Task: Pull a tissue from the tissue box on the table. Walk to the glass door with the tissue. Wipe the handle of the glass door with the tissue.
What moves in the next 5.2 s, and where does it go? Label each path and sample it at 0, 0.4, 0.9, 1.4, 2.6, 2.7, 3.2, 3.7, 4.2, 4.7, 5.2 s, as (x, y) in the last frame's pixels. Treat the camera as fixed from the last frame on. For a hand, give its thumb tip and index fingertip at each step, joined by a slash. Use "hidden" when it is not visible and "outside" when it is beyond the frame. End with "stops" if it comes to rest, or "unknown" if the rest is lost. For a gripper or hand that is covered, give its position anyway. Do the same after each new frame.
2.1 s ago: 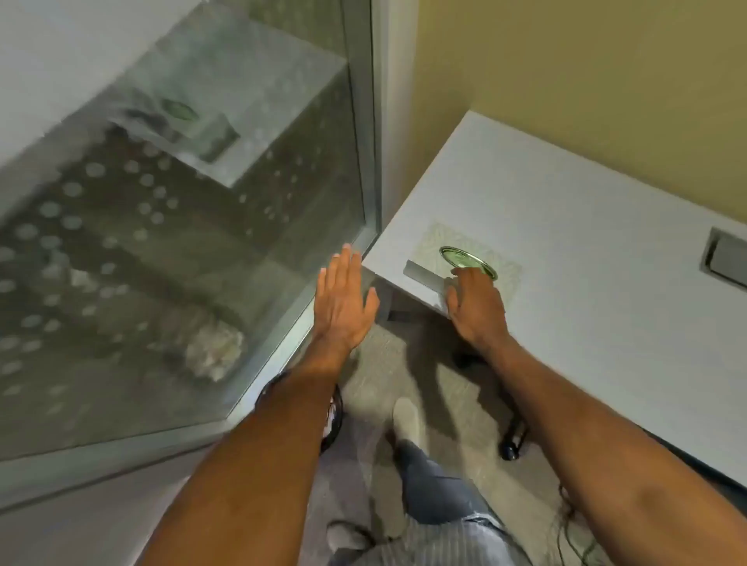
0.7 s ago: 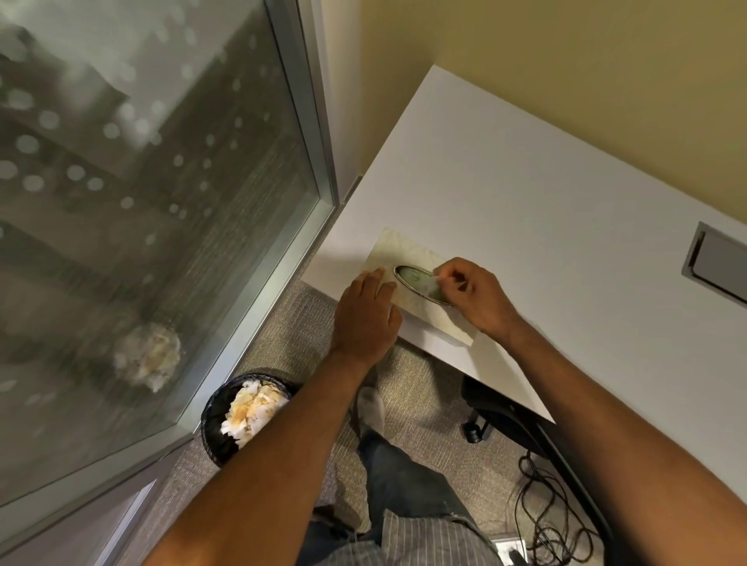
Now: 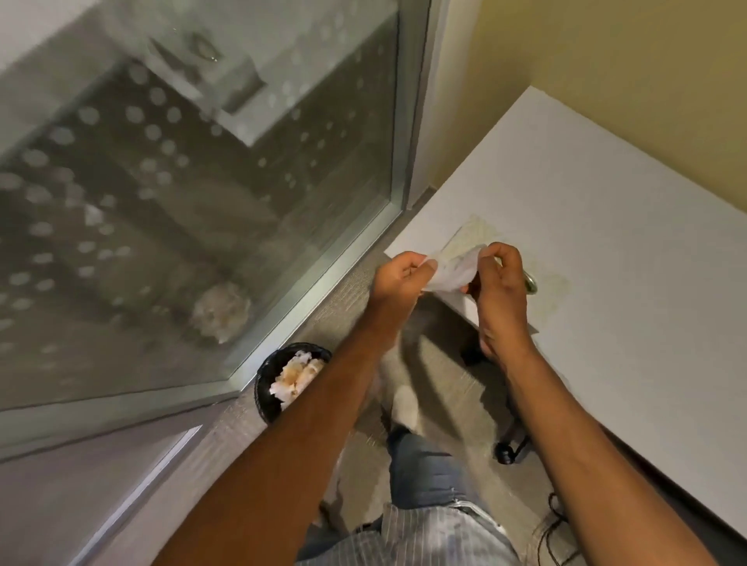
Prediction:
white paper tissue: (454, 271) (186, 396) outside outside outside outside outside outside outside outside outside
left hand: (428, 267)/(431, 275) (146, 410)/(143, 416) outside outside outside outside outside unknown
right hand: (481, 252)/(476, 249) (218, 382)/(208, 388) outside outside outside outside outside outside outside outside outside

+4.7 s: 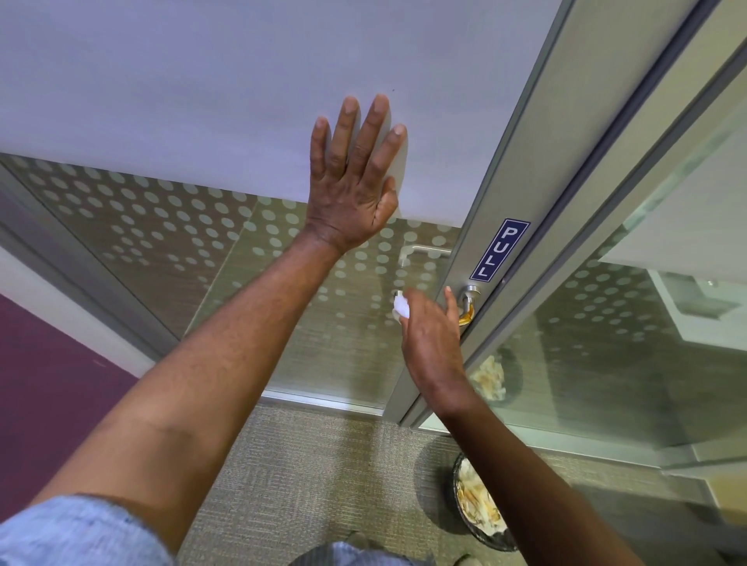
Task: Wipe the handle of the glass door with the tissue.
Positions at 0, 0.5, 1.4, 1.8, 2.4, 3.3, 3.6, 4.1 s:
white paper tissue: (402, 306) (383, 299) (397, 297) (391, 299) (401, 300) (395, 296) (408, 314) (408, 321)
right hand: (405, 315)/(407, 296) (393, 286)/(413, 289) (400, 308)/(405, 298) (397, 308)/(405, 296) (411, 313)/(412, 300) (395, 308)/(401, 294) (415, 322)/(415, 300) (424, 327)/(423, 317)

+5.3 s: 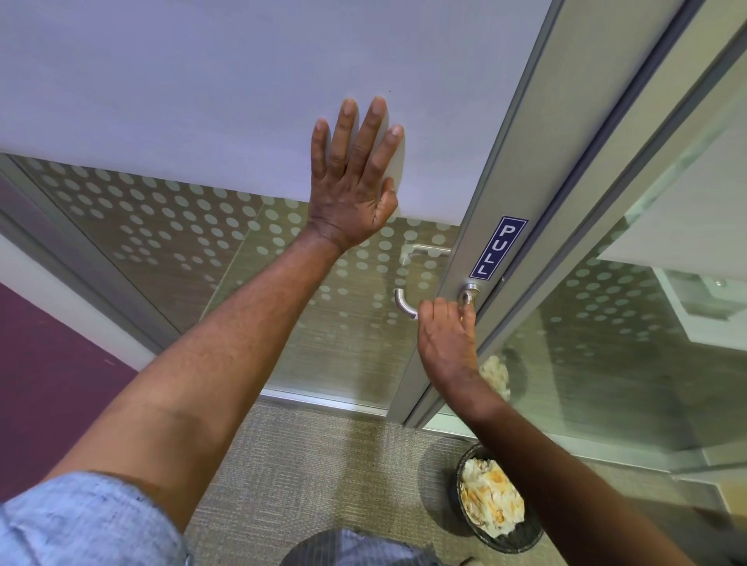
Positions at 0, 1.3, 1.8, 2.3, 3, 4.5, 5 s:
white paper tissue: hidden (388, 306) (451, 318) (461, 298) (449, 326) (460, 299) (437, 316)
right hand: (432, 321)/(427, 317) (390, 299)/(402, 290) (454, 340)/(452, 319) (464, 310)/(462, 312) (476, 306)/(455, 303) (464, 314)/(461, 302) (427, 326)/(420, 304)

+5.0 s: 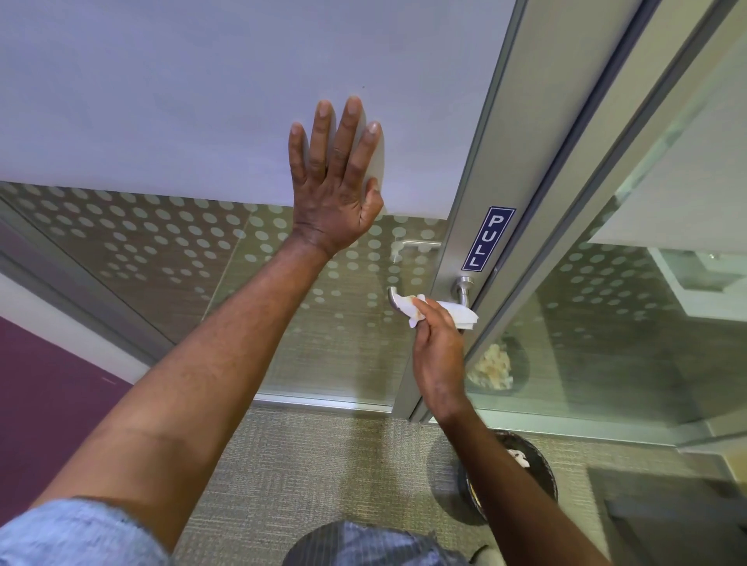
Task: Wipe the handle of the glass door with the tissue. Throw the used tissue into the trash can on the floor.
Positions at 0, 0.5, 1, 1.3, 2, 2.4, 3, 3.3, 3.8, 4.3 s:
white paper tissue: (432, 312) (475, 297) (461, 301) (450, 315) (453, 291) (450, 307) (458, 337) (524, 386) (594, 468) (590, 500)
left hand: (366, 173)/(362, 118) (365, 177)/(361, 123) (367, 179)/(363, 126) (367, 178)/(362, 125) (367, 179)/(364, 124) (366, 180)/(363, 124) (385, 208)/(373, 144) (472, 319)/(466, 269) (549, 435)/(544, 401) (556, 477)/(543, 444)
right hand: (423, 322)/(414, 300) (469, 310)/(471, 298) (473, 301)/(465, 300) (451, 315)/(450, 312) (461, 299)/(455, 289) (456, 322)/(447, 302) (466, 346)/(468, 331) (531, 398)/(530, 384) (603, 463)/(599, 461) (615, 504)/(609, 493)

